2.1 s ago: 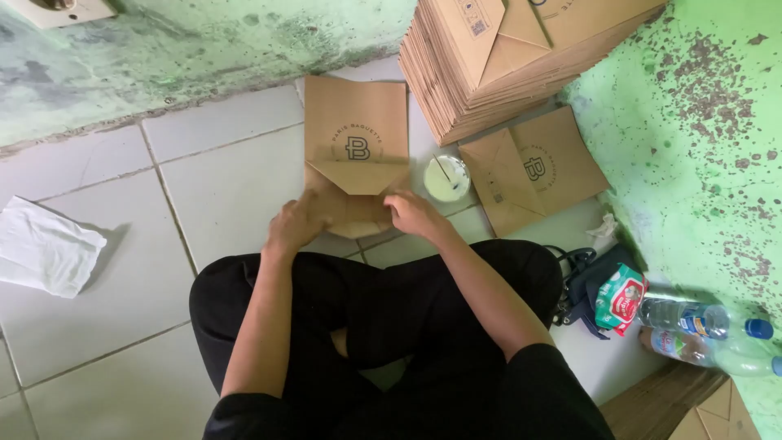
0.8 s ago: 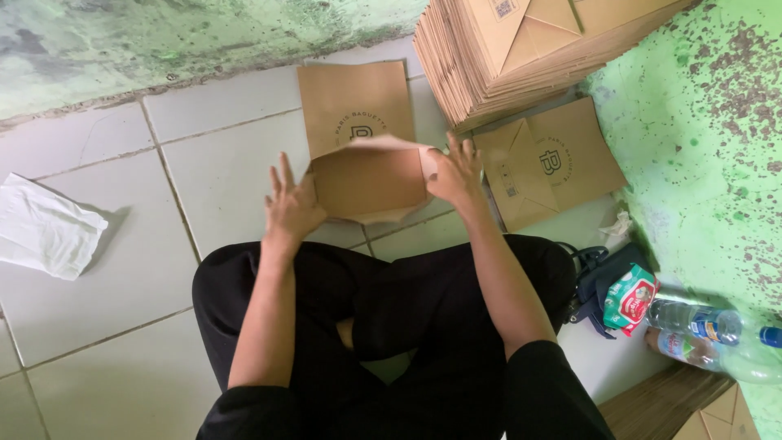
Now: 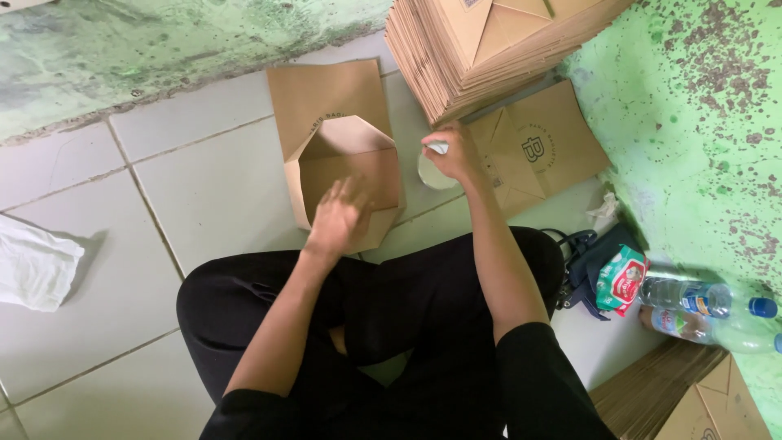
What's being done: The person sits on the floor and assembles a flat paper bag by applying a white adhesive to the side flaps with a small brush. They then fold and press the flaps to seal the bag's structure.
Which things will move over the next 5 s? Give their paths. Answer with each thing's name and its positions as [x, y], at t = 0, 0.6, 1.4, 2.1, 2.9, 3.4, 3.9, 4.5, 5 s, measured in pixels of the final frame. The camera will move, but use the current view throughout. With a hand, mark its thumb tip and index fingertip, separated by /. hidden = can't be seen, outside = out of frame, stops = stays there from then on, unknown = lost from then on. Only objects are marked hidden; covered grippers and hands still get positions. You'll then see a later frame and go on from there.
small glue brush: [437, 147] [453, 157] [455, 138] [456, 146] [453, 129] [349, 163] [315, 184] [312, 162] [345, 182]
left hand: [374, 205]/[370, 195] [372, 229]/[361, 218] [372, 231]/[360, 218] [366, 235]/[357, 217] [364, 238]/[355, 217] [366, 241]/[347, 218] stops
right hand: [424, 152]/[424, 143] [446, 163]/[447, 157] [450, 142]/[452, 135] [455, 149]/[451, 144] [454, 126]/[462, 115] [356, 154]/[361, 144] [313, 181]/[312, 176] [322, 155]/[320, 151] [347, 180]/[345, 179]

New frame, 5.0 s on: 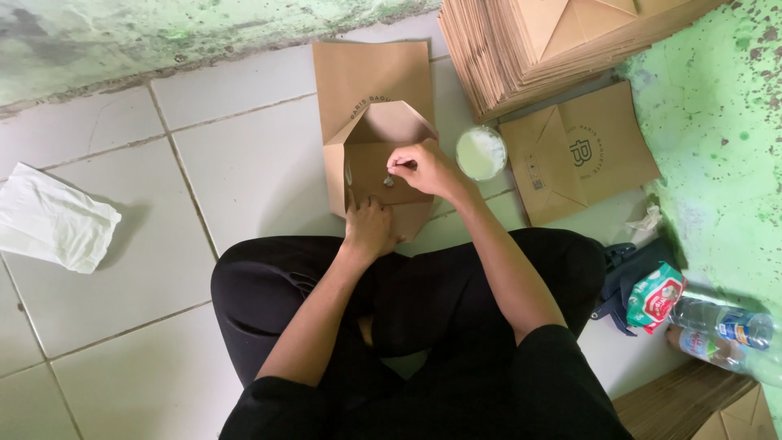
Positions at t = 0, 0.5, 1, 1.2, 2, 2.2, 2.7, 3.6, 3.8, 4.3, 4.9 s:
small glue brush: [391, 175] [387, 165] [371, 162] [352, 176] [352, 168] [352, 177] [356, 172] [384, 176] [385, 149] [384, 160] [389, 161]
right hand: [392, 172]/[390, 170] [388, 158]/[385, 152] [373, 157]/[371, 154] [354, 176]/[352, 174] [355, 166]/[354, 163] [353, 173]/[353, 172] [359, 174]/[360, 172] [385, 167]/[387, 165] [389, 145]/[389, 142] [389, 157]/[390, 154] [396, 159]/[398, 158]

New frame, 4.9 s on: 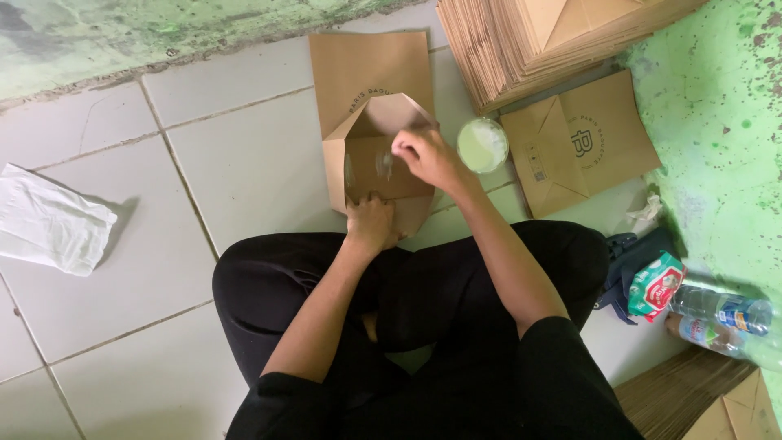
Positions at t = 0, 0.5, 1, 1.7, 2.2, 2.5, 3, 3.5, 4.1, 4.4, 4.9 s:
small glue brush: [391, 155] [395, 143] [361, 149] [418, 160] [429, 147] [429, 173] [430, 168] [423, 177] [422, 146] [424, 157] [428, 151]
left hand: [400, 235]/[388, 210] [401, 236]/[389, 209] [399, 237]/[389, 208] [422, 215]/[393, 208] [439, 210]/[396, 211] stops
right hand: [398, 153]/[400, 152] [401, 140]/[404, 140] [368, 151]/[369, 150] [422, 155]/[419, 150] [434, 150]/[438, 160] [436, 172]/[444, 182] [434, 166]/[440, 175] [428, 171]/[433, 181] [428, 152]/[428, 156] [430, 172]/[431, 182] [434, 161]/[430, 169]

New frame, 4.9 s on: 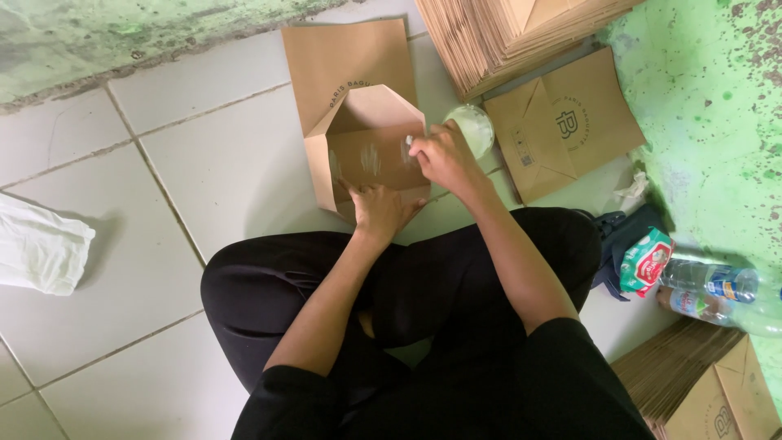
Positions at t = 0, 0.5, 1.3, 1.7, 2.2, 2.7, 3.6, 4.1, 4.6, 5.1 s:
small glue brush: [412, 143] [389, 160] [400, 122] [472, 115] [409, 144] [412, 168] [418, 156] [486, 110] [483, 127] [483, 122]
left hand: [428, 204]/[384, 208] [423, 208]/[383, 212] [424, 207]/[382, 209] [427, 208]/[382, 209] [433, 208]/[383, 210] [431, 207]/[384, 211] [431, 210]/[383, 213] [421, 209]/[384, 214] [403, 210]/[384, 211] [395, 221]/[387, 210]
right hand: [419, 152]/[416, 161] [391, 153]/[388, 147] [409, 117]/[409, 121] [479, 112]/[484, 109] [416, 145]/[419, 153] [417, 160]/[418, 164] [424, 148]/[423, 161] [499, 105]/[500, 105] [488, 121]/[489, 109] [414, 163]/[405, 153]

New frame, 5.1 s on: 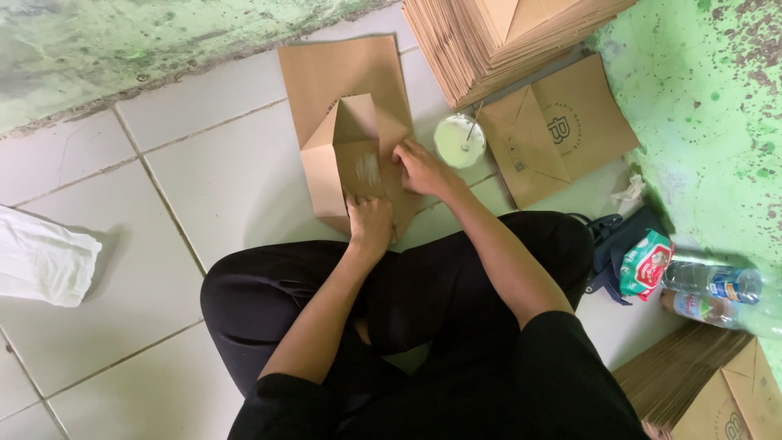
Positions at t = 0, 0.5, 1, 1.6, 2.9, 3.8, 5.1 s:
left hand: [389, 227]/[380, 217] [311, 164]/[315, 157] [336, 200]/[332, 163] [340, 206]/[335, 165] [338, 209]/[330, 160] [349, 213]/[345, 178] [347, 196]/[321, 148]
right hand: [405, 170]/[397, 161] [400, 170]/[397, 161] [400, 169]/[388, 152] [410, 198]/[401, 193] [368, 217]/[335, 201] [458, 141]/[463, 123] [468, 104]/[473, 96]

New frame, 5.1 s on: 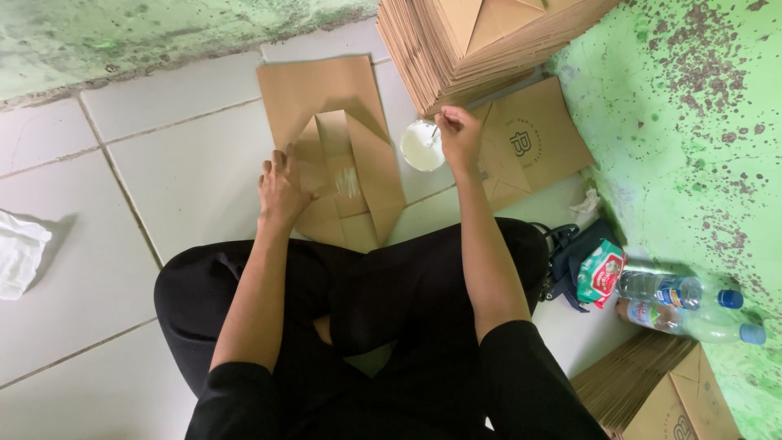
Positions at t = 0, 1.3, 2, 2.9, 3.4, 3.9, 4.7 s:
brown paper bag: [332, 152] [341, 153] [345, 160] stops
small glue brush: [435, 131] [439, 132] [328, 152] [337, 136] [321, 160] [333, 143] [328, 150]
left hand: [316, 198]/[292, 150] [323, 195]/[304, 152] [316, 193]/[313, 162] stops
right hand: [435, 116]/[440, 108] [445, 116]/[451, 113] [338, 133]/[342, 129] [348, 121]/[352, 115] [329, 141]/[334, 136] [345, 126]/[349, 121] [340, 135]/[343, 130]

